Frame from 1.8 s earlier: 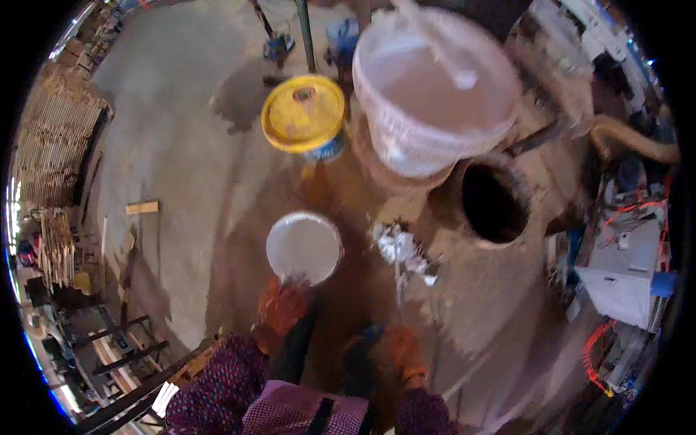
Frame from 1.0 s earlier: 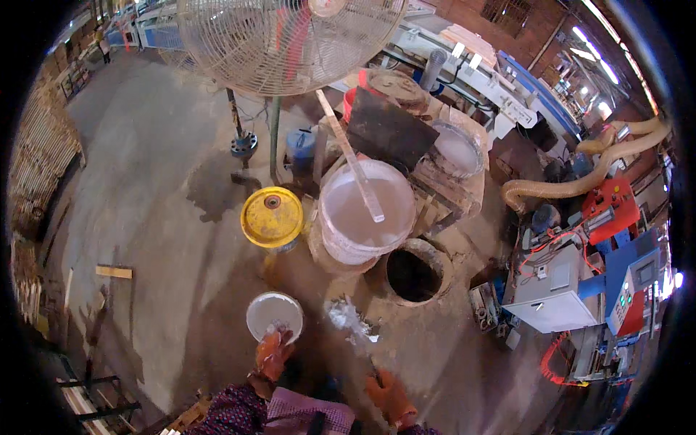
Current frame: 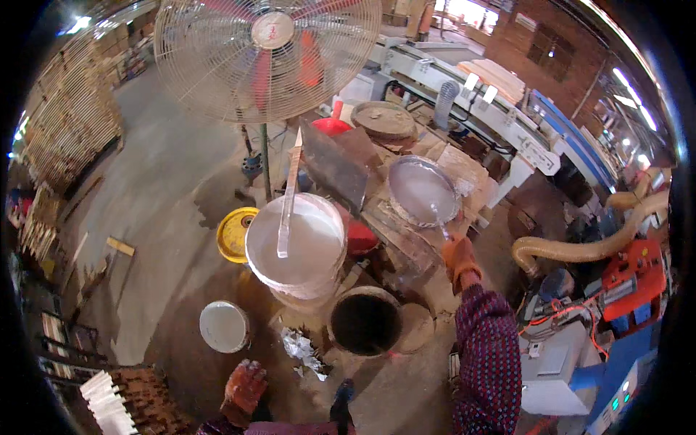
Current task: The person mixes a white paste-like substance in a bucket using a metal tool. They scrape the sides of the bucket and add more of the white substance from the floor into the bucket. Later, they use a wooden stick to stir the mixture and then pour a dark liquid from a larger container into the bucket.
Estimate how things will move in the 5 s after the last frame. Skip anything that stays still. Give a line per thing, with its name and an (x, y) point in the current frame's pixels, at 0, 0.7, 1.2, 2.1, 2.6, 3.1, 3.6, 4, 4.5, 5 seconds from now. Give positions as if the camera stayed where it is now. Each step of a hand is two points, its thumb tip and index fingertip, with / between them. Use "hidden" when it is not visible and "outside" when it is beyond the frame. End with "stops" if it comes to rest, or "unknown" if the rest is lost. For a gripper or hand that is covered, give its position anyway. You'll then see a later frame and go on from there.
long wooden stirring stick: (291, 190) (291, 190) (291, 190) (291, 190) (291, 190) (306, 177) (276, 198) (162, 233) (149, 282) (167, 366)
left hand: (222, 376)/(232, 368) (243, 410)/(247, 392) (228, 400)/(234, 394) (160, 355)/(174, 349) (150, 341)/(159, 338) (143, 359)/(150, 355) (150, 343)/(159, 340) (149, 365)/(158, 360) (161, 362)/(166, 357) (176, 386)/(180, 383)
right hand: (422, 252)/(425, 250) (432, 270)/(426, 269) (352, 418)/(349, 418) (303, 340)/(305, 331) (287, 189)/(294, 182) (304, 181)/(311, 179) (282, 202)/(291, 207) (187, 258)/(192, 246) (172, 320)/(167, 307) (188, 350)/(185, 344)

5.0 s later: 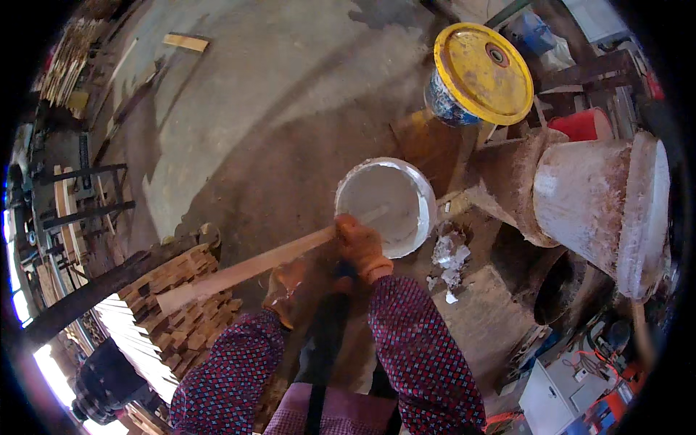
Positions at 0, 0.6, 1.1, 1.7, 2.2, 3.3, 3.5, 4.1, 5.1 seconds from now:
small white bucket: (385, 207) (385, 207) (385, 207) (384, 208) (374, 264) (521, 290) (551, 284) (509, 268) (431, 249)
large crusty white bucket: (604, 207) (604, 207) (604, 207) (604, 207) (604, 207) (608, 201) (614, 204) (617, 208) (598, 239)
long wooden stirring stick: (288, 251) (275, 253) (275, 253) (271, 244) (212, 285) (205, 409) (273, 420) (228, 355) (215, 253)
left hand: (289, 281)/(294, 270) (330, 257)/(346, 253) (346, 246)/(351, 242) (342, 228)/(343, 219) (296, 271)/(300, 260) (371, 310)/(371, 301) (392, 305)/(393, 297) (398, 274)/(386, 274) (391, 246)/(378, 247)
right hand: (343, 234)/(341, 219) (437, 336)/(441, 322) (425, 351)/(429, 333) (432, 355)/(435, 341) (570, 349)/(568, 329) (662, 192)/(648, 181) (662, 193)/(650, 183) (669, 201)/(657, 192) unknown

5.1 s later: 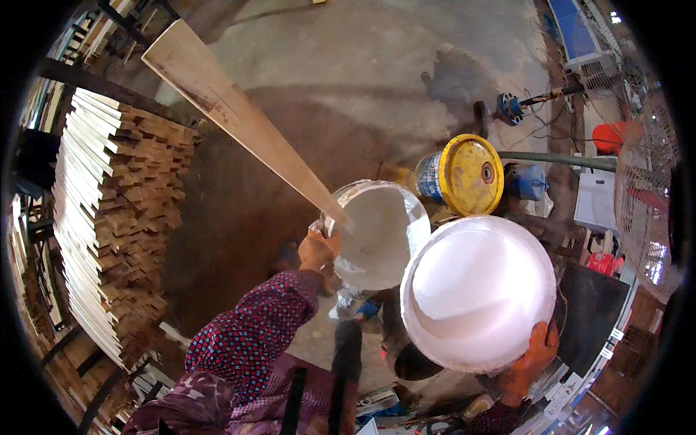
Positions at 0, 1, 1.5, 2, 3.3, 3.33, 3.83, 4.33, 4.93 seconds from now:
small white bucket: (375, 234) (365, 219) (356, 216) (350, 213) stops
large crusty white bucket: (478, 294) (467, 284) (476, 294) (459, 279) (457, 276) (458, 277) (436, 262) (450, 267) (445, 266)
long wooden stirring stick: (259, 136) (308, 144) (304, 147) (312, 144) stops
left hand: (336, 230)/(325, 226) (341, 220)/(330, 221) (340, 224)/(326, 220) (309, 243)/(304, 228) (239, 264)/(237, 262) (238, 263)/(236, 261) (228, 262)/(226, 266) (227, 263)/(226, 265) (226, 264)/(222, 262)
right hand: (545, 325)/(546, 310) (542, 312)/(544, 294) (553, 322)/(560, 317) (533, 311)/(545, 304) (527, 300)/(532, 290) (526, 300)/(531, 290) (494, 287)/(523, 297) (517, 293)/(524, 287) (515, 287)/(527, 283)

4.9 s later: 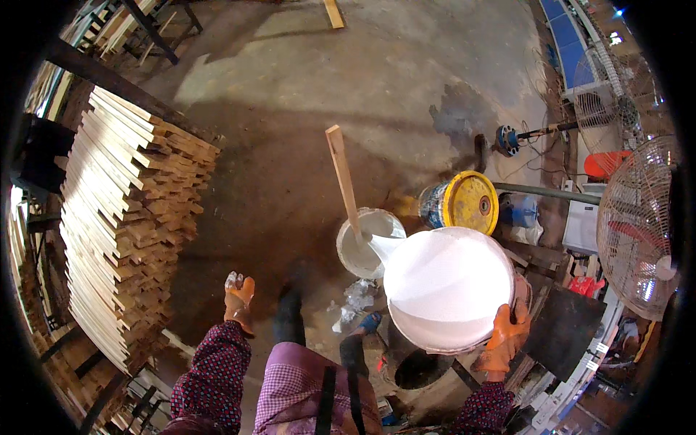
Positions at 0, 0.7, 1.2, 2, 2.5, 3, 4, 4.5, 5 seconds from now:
large crusty white bucket: (449, 289) (446, 288) (441, 287) stops
left hand: (248, 280)/(244, 277) (235, 273)/(233, 275) (230, 273)/(228, 277) (233, 270)/(231, 273) (235, 268)/(230, 276) (237, 267)/(230, 273) (240, 266)/(235, 272) (230, 272)/(223, 266) (245, 265)/(234, 259)
right hand: (507, 307)/(516, 304) (502, 305)/(512, 303) (498, 301)/(509, 296) (496, 302)/(508, 293) (497, 304)/(510, 295) (495, 302)/(508, 293) (495, 302)/(507, 292) stops

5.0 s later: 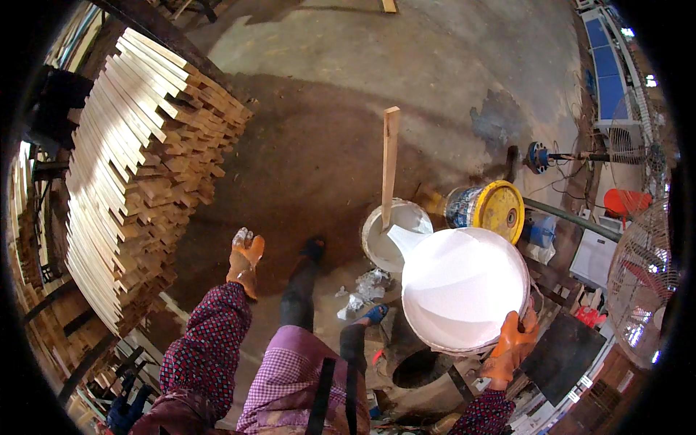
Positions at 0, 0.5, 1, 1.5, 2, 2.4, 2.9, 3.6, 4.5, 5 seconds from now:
large crusty white bucket: (465, 290) (471, 294) (472, 297) (482, 308) (487, 311) (487, 314) (499, 325) (516, 353) (487, 313) (489, 315)
left hand: (258, 237)/(246, 229) (268, 234)/(254, 225) (266, 234)/(253, 224) (300, 218)/(286, 203) (326, 228)/(316, 215) (350, 216)/(344, 200) (544, 304)/(556, 273) (548, 322)/(552, 310) (542, 265)/(543, 260) (544, 269)/(544, 260)
right hand: (518, 311)/(526, 302) (519, 316)/(530, 313) (520, 322)/(531, 315) (535, 335)/(541, 327) (540, 336)/(543, 327) (540, 341)/(541, 332) (536, 343)/(542, 331) (522, 351)/(545, 343) (361, 392)/(365, 384) (364, 382)/(367, 378)

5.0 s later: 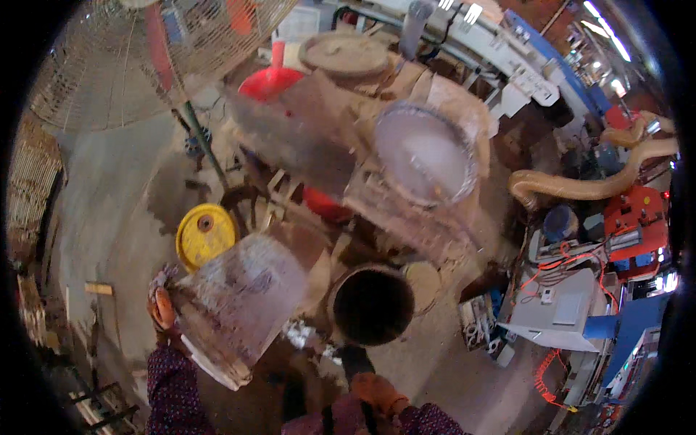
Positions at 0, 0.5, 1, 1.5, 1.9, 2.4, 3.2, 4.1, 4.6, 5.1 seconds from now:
large crusty white bucket: (237, 307) (237, 306) (237, 308) (244, 301) (209, 338) (208, 335) (221, 334) (233, 327) (232, 320) (240, 306)
paste-coated hand brush: hidden hidden hidden hidden (199, 245) (170, 275) (125, 314) (213, 330) (230, 365) (247, 393)
left hand: (158, 289)/(164, 271) (163, 296)/(167, 276) (156, 297)/(164, 280) (185, 285)/(191, 272) (187, 297)/(185, 276) (177, 278)/(188, 269) (123, 313)/(138, 303) (224, 348)/(226, 344) (245, 387)/(247, 385) (249, 404)/(256, 403)
right hand: (360, 390)/(357, 386) (464, 290)/(463, 292) (473, 167)/(476, 160) (535, 170)/(530, 156) (223, 277)/(227, 257) (208, 339)/(195, 293) (243, 316)/(237, 280) (229, 312)/(230, 280) (226, 305)/(227, 276) (230, 290)/(240, 257)

